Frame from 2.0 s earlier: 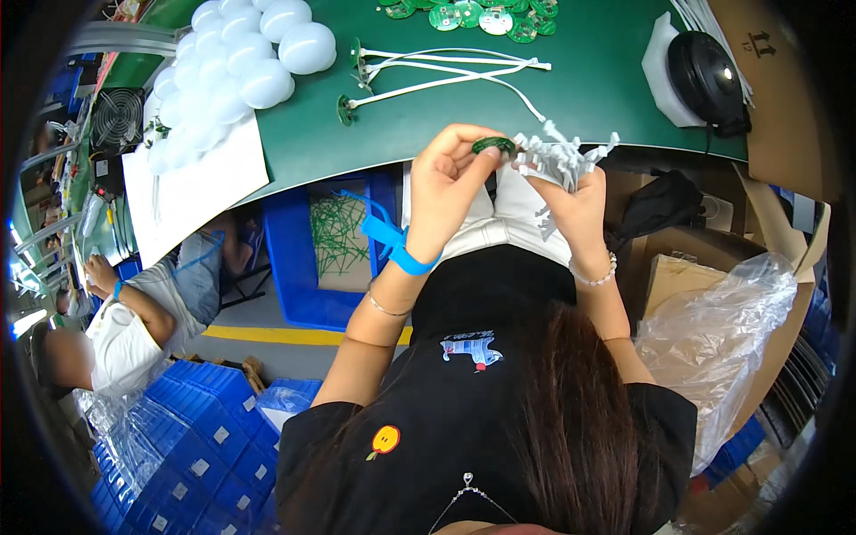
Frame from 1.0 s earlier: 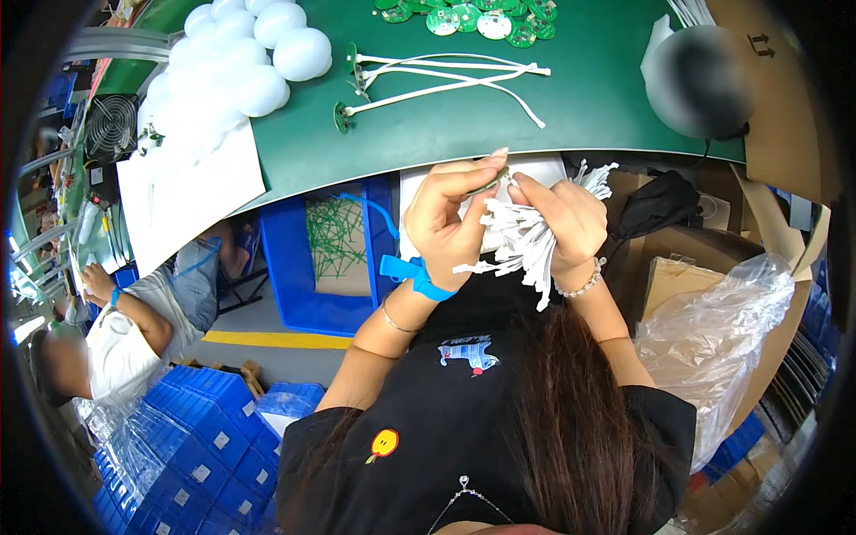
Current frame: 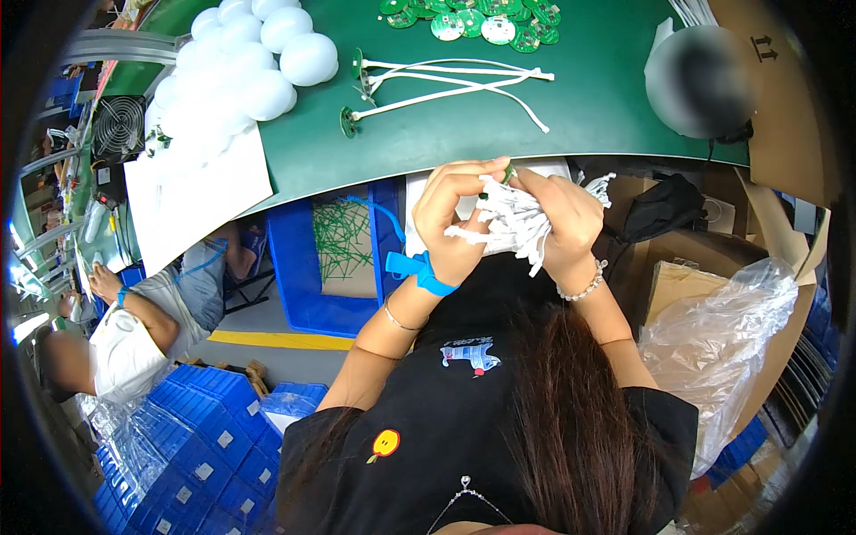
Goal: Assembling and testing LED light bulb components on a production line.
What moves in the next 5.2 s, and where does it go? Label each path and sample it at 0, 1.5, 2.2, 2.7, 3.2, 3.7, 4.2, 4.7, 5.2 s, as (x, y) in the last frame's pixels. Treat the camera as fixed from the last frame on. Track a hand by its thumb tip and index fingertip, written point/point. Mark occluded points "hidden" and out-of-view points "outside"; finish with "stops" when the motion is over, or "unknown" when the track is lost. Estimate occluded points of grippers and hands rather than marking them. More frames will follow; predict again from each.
bundle of white cables: (528, 214) (542, 179) (600, 156) (584, 151) (564, 157) (557, 161) (565, 208) (537, 226) (537, 218)
round green circuit board: (507, 174) (354, 63) (368, 77) (377, 88) stops
round green circuit board: (447, 27) (447, 27) (433, 2) (485, 48) (476, 112) (486, 137) (494, 162) (504, 179) (497, 177)
left hand: (500, 196)/(494, 181) (383, 77)/(387, 50) (440, 44)/(436, 20) (479, 61)/(464, 50) (475, 115)/(476, 107) (486, 139)/(483, 123) (497, 173)/(489, 158) (496, 197)/(512, 158) (488, 194)/(505, 161)
right hand: (513, 195)/(519, 170) (536, 181)/(513, 158) (585, 164)/(566, 140) (562, 143)/(546, 148) (535, 149)/(527, 158) (516, 166)/(515, 161) (520, 196)/(524, 168) (516, 184)/(529, 163) (514, 183)/(524, 166)

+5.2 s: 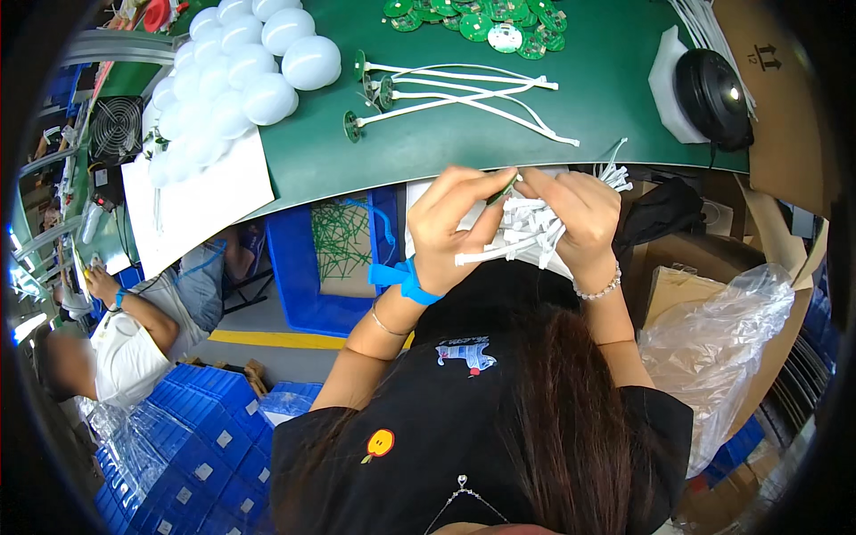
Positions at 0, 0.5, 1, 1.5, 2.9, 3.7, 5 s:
bundle of white cables: (542, 227) (674, 194) (623, 189) (598, 180) (585, 190) (551, 237) (563, 196)
round green circuit board: (504, 187) (415, 121) hidden hidden hidden hidden hidden
round green circuit board: (504, 37) (504, 37) (504, 37) hidden (495, 171) (511, 182) (496, 170)
left hand: (494, 202)/(512, 170) (422, 125)/(416, 120) (462, 56)/(455, 35) (467, 26)/(465, 16) (496, 173)/(488, 162) (507, 200)/(505, 181) (498, 181)/(489, 170)
right hand: (520, 192)/(530, 175) (663, 162)/(641, 142) (618, 184)/(600, 163) (584, 171)/(559, 159) (542, 186)/(537, 173) (526, 209)/(540, 182) (519, 186)/(526, 170)

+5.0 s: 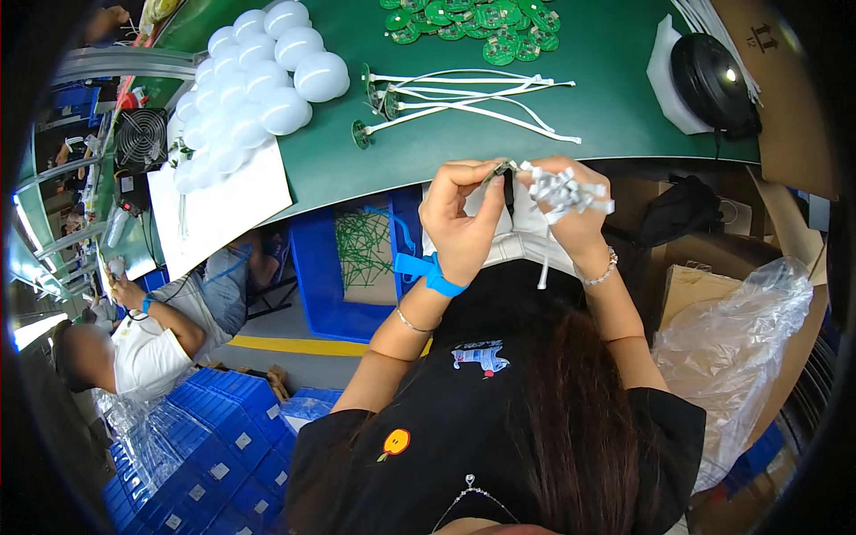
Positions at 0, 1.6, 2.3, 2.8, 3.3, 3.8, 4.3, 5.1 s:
bundle of white cables: (564, 194) (723, 249) (663, 239) (649, 222) (567, 235) (561, 232) (551, 235) (545, 210)
round green circuit board: hidden outside (434, 230) (485, 201) (497, 174) (513, 187) (525, 191) (524, 173)
left hand: (500, 181)/(489, 171) (436, 10)/outside (430, 234)/(405, 203) (482, 204)/(476, 178) (503, 181)/(495, 163) (511, 196)/(503, 180) (511, 204)/(519, 187) (512, 189)/(509, 175)
right hand: (521, 186)/(527, 170) (712, 215)/(710, 210) (636, 223)/(640, 210) (623, 200)/(622, 185) (535, 222)/(541, 189) (526, 208)/(539, 184) (537, 211)/(545, 184) (545, 202)/(540, 174)

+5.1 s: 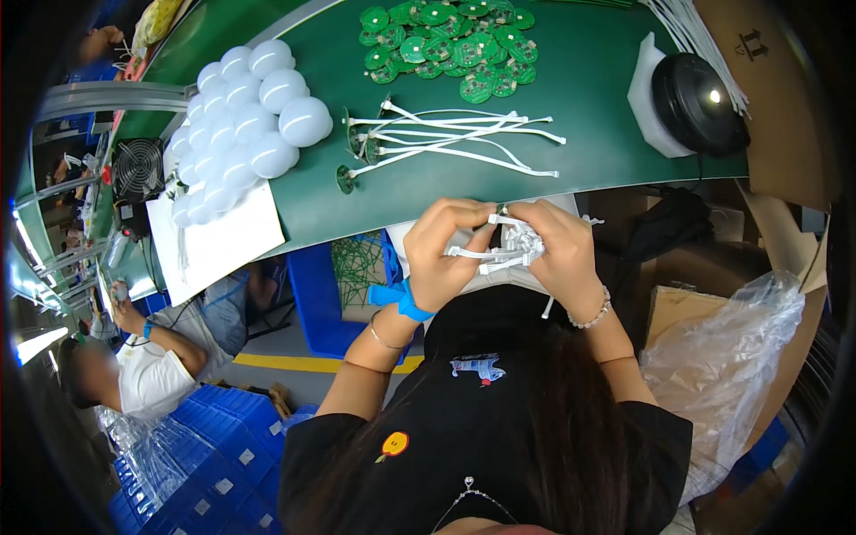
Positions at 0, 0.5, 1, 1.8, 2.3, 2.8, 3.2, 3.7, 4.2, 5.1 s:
bundle of white cables: (522, 246) (531, 229) (598, 196) (618, 200) (598, 195) (594, 193) (591, 196) (588, 200) (588, 197) (570, 210)
round green circuit board: (500, 211) (476, 205) (459, 195) hidden hidden hidden hidden hidden hidden hidden
round green circuit board: hidden hidden hidden hidden hidden hidden hidden hidden (486, 147) (503, 193)
pile of green boards with white cables: (435, 136) (435, 136) (435, 136) (435, 136) (437, 130) (439, 135) (440, 153) (421, 153) stops
left hand: (489, 226)/(485, 215) (479, 212)/(473, 202) (464, 197)/(452, 195) (426, 157)/(459, 120) (421, 131)/(427, 102) (472, 141)/(469, 108) (490, 142)/(474, 132) (482, 104)/(463, 81) (482, 148)/(487, 138) (501, 192)/(508, 185)
right hand: (522, 237)/(515, 212) (514, 222)/(504, 203) (572, 189)/(561, 164) (595, 187)/(590, 173) (579, 185)/(572, 176) (576, 184)/(571, 184) unknown

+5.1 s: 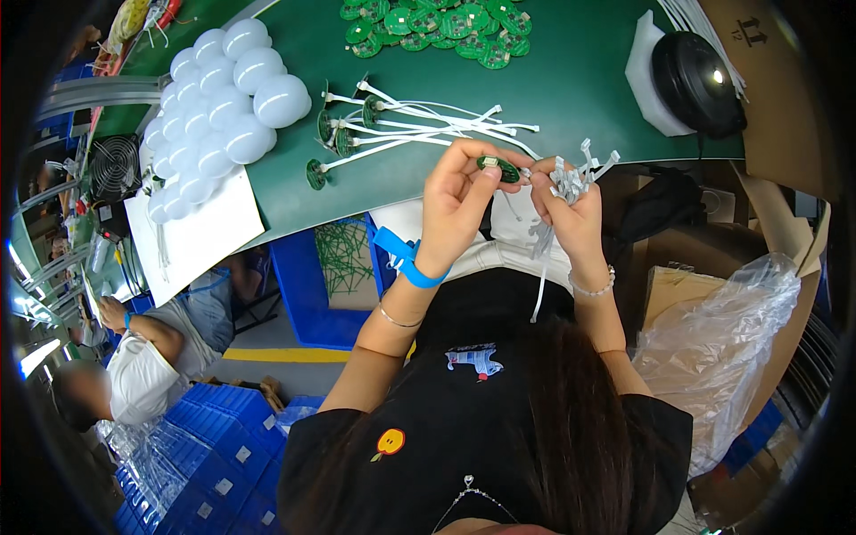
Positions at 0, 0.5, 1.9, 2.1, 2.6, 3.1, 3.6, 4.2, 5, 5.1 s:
bundle of white cables: (568, 187) (572, 187) (565, 230) (562, 232) (533, 228) (511, 221) (481, 230) (518, 225) (539, 211) (537, 213)
round green circuit board: (499, 169) (501, 172) (499, 181) (501, 184) (516, 184) (490, 181) (460, 185) (473, 198) (445, 185) (434, 179)
left hand: (497, 167)/(503, 159) (503, 174)/(507, 161) (505, 186)/(506, 171) (507, 191)/(508, 172) (512, 200)/(514, 177) (488, 193)/(486, 172) (458, 198)/(456, 179) (466, 207)/(463, 188) (444, 188)/(428, 194) (438, 178)/(424, 189)
right hand: (534, 177)/(529, 183) (540, 177)/(536, 171) (525, 198)/(534, 190) (523, 201)/(533, 191) (524, 199)/(533, 187) (510, 198)/(510, 185) (486, 203)/(480, 187) (481, 210)/(489, 195) (496, 221)/(497, 227) (503, 226)/(498, 223)

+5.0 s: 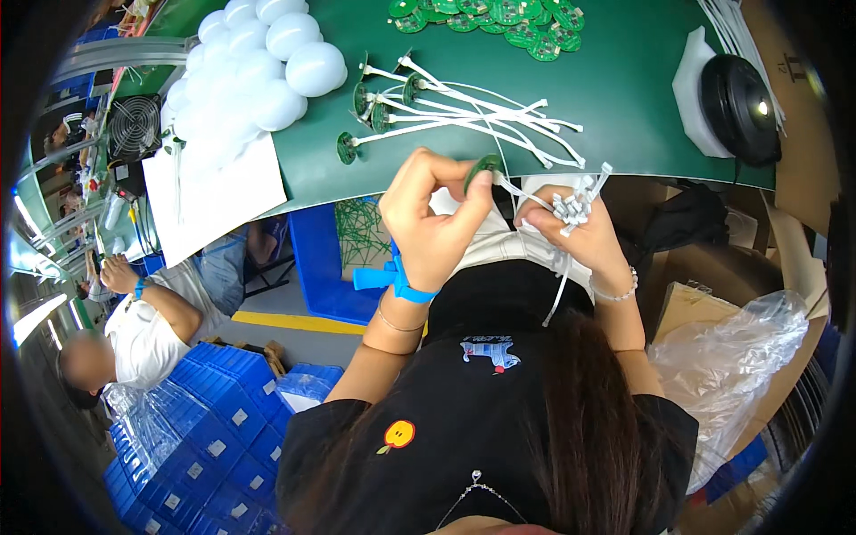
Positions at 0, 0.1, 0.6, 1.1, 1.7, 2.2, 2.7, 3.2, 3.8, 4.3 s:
bundle of white cables: (572, 211) (570, 213) (588, 214) (597, 218) (601, 231) (633, 216) (632, 211) (627, 212) (624, 213) (645, 208)
round green circuit board: (483, 174) (473, 167) (493, 157) (489, 157) (249, 160) (244, 158) (378, 124) hidden hidden hidden
pile of green boards with white cables: (445, 110) (445, 110) (445, 110) (445, 110) (445, 110) (445, 110) (445, 110) (459, 109) (463, 95) (464, 83)
left hand: (481, 177)/(464, 181) (476, 166)/(461, 176) (485, 164)/(477, 162) (481, 167)/(471, 155) (241, 181)/(251, 181) (239, 169)/(247, 170) (391, 100)/(374, 84) (450, 86)/(465, 60) (498, 106)/(511, 68) (479, 93)/(502, 54)
right hand: (528, 216)/(528, 221) (534, 222)/(529, 218) (555, 230)/(560, 228) (567, 234)/(571, 230) (577, 255)/(581, 248) (607, 230)/(611, 232) (607, 218)/(609, 224) (602, 218)/(601, 222) (599, 220)/(601, 227) (627, 206)/(616, 215)

